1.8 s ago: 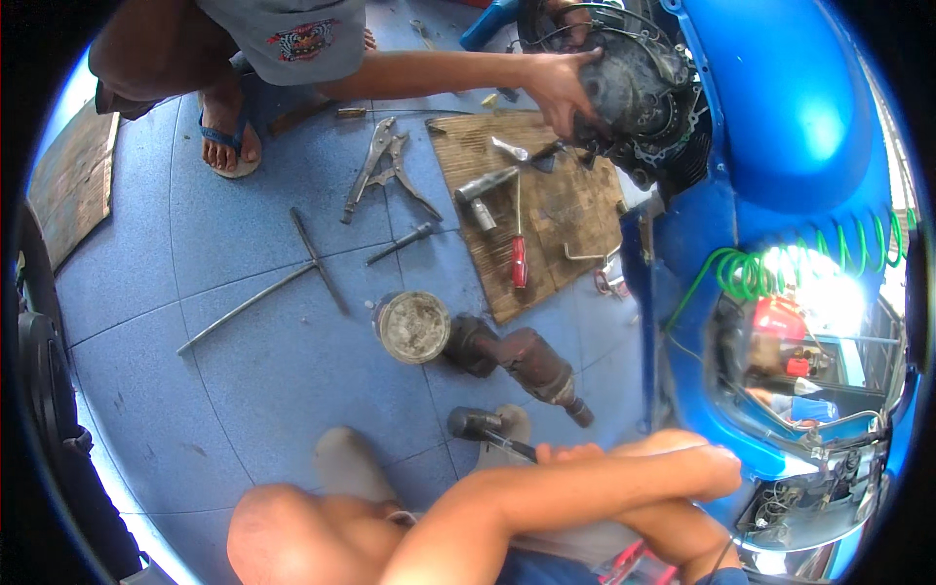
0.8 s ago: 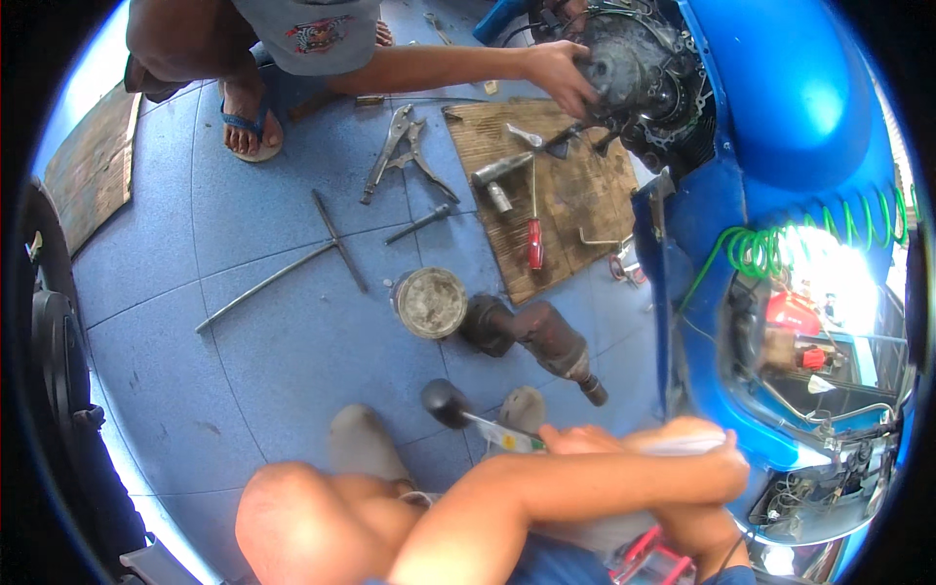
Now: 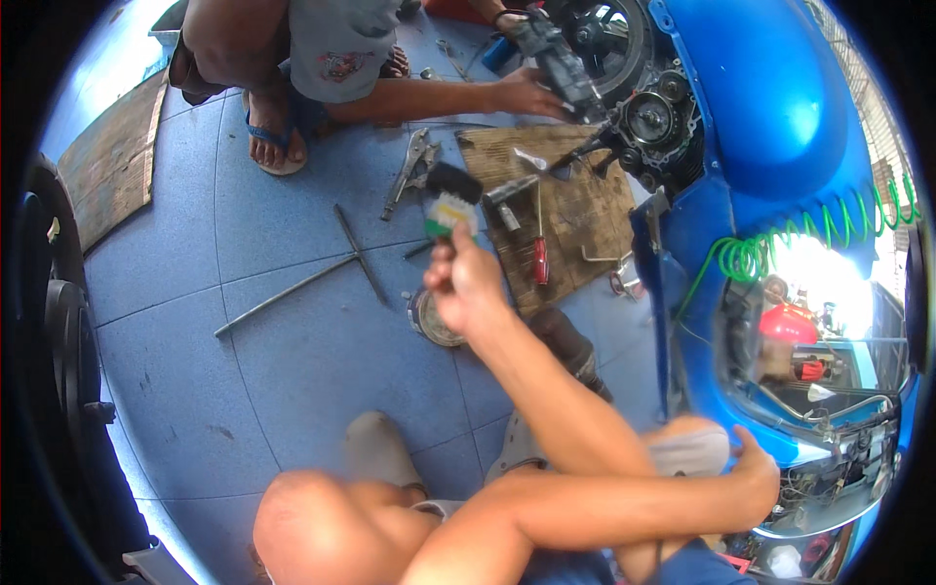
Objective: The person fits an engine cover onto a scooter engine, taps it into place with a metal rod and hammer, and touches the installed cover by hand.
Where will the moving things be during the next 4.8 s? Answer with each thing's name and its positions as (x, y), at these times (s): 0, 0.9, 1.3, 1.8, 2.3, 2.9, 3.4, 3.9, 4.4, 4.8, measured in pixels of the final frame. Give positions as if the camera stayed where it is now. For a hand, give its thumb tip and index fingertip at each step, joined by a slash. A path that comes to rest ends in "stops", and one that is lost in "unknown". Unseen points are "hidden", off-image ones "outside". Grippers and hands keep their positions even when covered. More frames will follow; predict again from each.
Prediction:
black rubber mallet with plastic-wrapped handle: (450, 216) (401, 164) stops
left hand: (727, 512)/(736, 492) (715, 562)/(726, 550) (722, 529)/(714, 523) (729, 528)/(722, 525) (727, 532)/(721, 529) (729, 525)/(723, 522) (729, 523)/(722, 520) (732, 523)/(724, 520) (732, 522)/(725, 519) (717, 547)/(716, 532)
right hand: (465, 220)/(443, 241) (636, 410)/(646, 359) (642, 418)/(651, 365) (644, 421)/(653, 371) (648, 418)/(657, 367) (649, 412)/(656, 363) unknown

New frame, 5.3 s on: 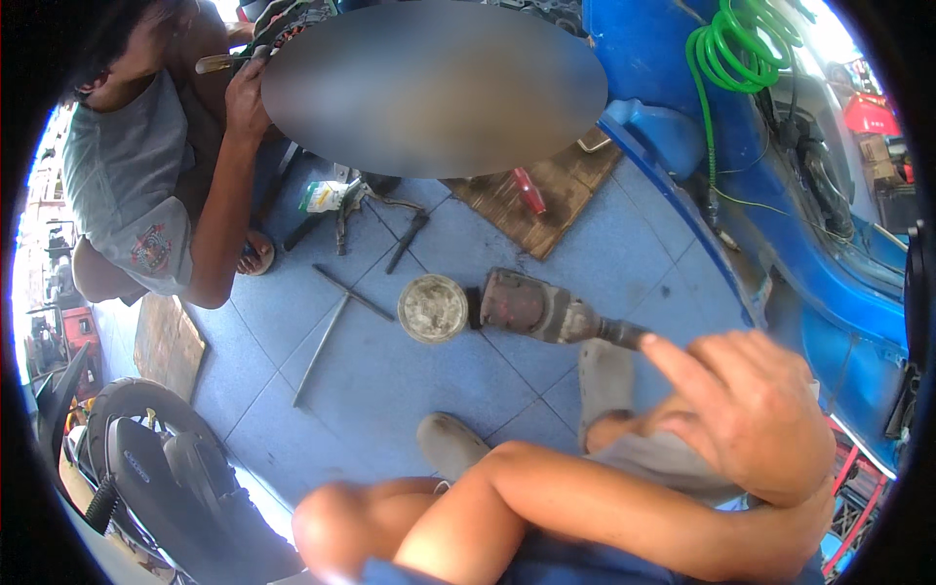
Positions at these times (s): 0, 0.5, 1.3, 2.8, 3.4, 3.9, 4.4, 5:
left hand: (797, 546)/(813, 508) (798, 541)/(818, 502) (797, 539)/(811, 506) (816, 537)/(822, 515) (805, 510)/(809, 491) (807, 511)/(810, 496) stops
right hand: (669, 424)/(664, 346) (662, 418)/(653, 340) (666, 417)/(659, 335) (655, 404)/(649, 320) (654, 390)/(646, 309) (661, 388)/(655, 307) (663, 388)/(655, 305) (669, 379)/(661, 298)

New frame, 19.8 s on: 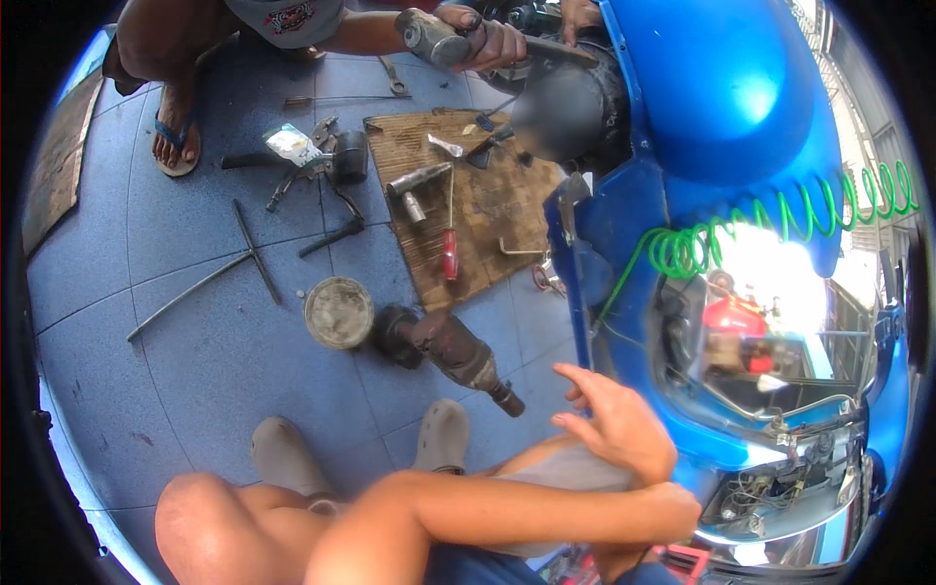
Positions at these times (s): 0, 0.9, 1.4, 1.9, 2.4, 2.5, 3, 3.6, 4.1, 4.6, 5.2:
left hand: (674, 536)/(668, 529) (674, 535)/(665, 529) (675, 534)/(668, 528) (678, 537)/(667, 530) (673, 537)/(667, 532) (673, 538)/(666, 532) (675, 534)/(666, 528) (671, 537)/(665, 532) (670, 540)/(664, 534) (661, 544)/(654, 540) (650, 549)/(648, 536)

